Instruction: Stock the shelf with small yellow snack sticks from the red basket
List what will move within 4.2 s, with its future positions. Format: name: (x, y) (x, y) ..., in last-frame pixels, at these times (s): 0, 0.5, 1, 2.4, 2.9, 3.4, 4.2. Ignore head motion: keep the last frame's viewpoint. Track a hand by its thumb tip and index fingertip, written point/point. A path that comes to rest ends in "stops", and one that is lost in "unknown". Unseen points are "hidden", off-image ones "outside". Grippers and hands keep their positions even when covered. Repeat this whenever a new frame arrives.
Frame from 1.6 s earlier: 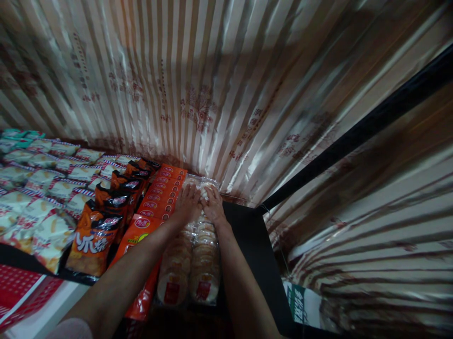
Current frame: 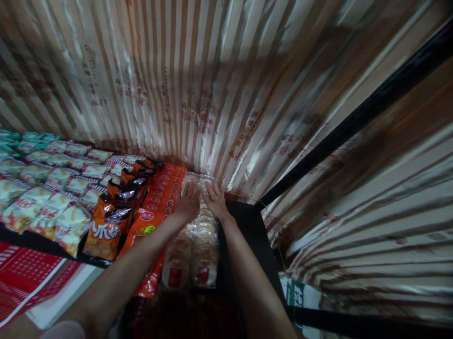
left hand: (198, 201)/(199, 190) (209, 259)/(205, 233) (206, 274)/(200, 244) (203, 271)/(197, 242) stops
right hand: (204, 194)/(206, 183) (208, 218)/(208, 205) (198, 226)/(202, 210) (195, 223)/(198, 210) stops

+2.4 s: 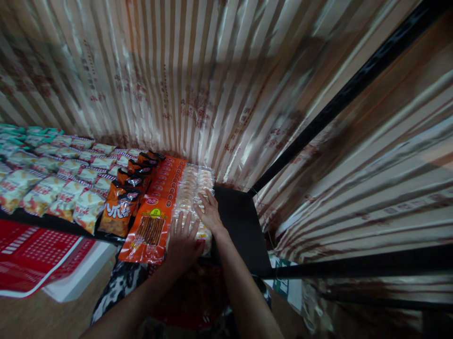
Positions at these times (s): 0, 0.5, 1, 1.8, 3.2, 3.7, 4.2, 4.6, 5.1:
right hand: (196, 206)/(199, 195) (196, 206)/(198, 195) (195, 206)/(198, 195) (196, 206)/(199, 194) (205, 215)/(210, 201) (194, 216)/(197, 202) stops

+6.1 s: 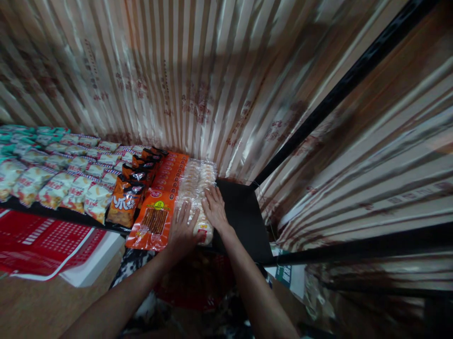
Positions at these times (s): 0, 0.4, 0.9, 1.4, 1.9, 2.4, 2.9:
left hand: (204, 231)/(199, 210) (190, 253)/(192, 232) (187, 263)/(189, 242) (187, 261)/(189, 241) (186, 262)/(188, 244) stops
right hand: (205, 200)/(205, 190) (209, 233)/(210, 218) (205, 241)/(215, 225) stops

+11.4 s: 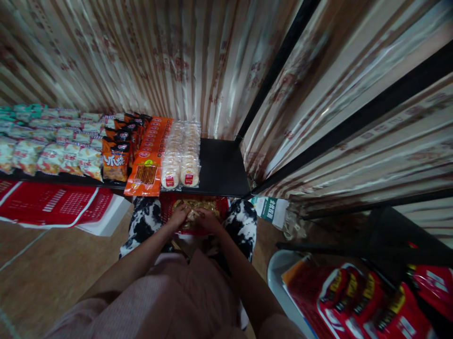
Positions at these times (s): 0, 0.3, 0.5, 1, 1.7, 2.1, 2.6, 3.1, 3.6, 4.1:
small yellow snack stick packet: (192, 215) (196, 213) (200, 212) (210, 197) (210, 189) (213, 188) (213, 185) (216, 181) (217, 179) (220, 174)
left hand: (190, 208)/(192, 211) (192, 204)/(195, 209) (195, 204)/(198, 208) (206, 193)/(206, 195) (208, 196)/(212, 188) (210, 197)/(217, 190) (206, 192)/(215, 186) (206, 184)/(215, 174) (211, 176)/(219, 171) (216, 171)/(223, 166)
right hand: (196, 217)/(192, 213) (200, 214)/(197, 210) (203, 213)/(201, 208) (215, 199)/(216, 191) (215, 190)/(215, 183) (219, 181)/(217, 179) (223, 182)/(224, 175) (222, 181)/(223, 181) (219, 182)/(219, 182) (218, 179)/(220, 174)

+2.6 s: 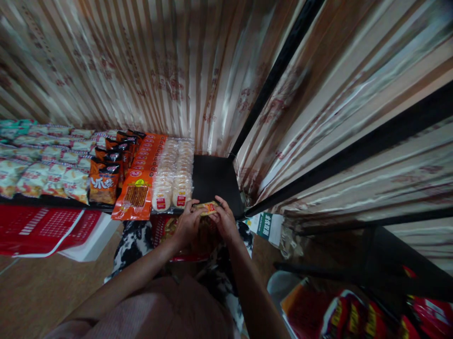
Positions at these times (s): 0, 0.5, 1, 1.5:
small yellow snack stick packet: (205, 208) (208, 204) (209, 202) (213, 196)
left hand: (197, 216)/(207, 210) (198, 207)/(207, 197) (203, 199)/(212, 193) (208, 192)/(216, 187)

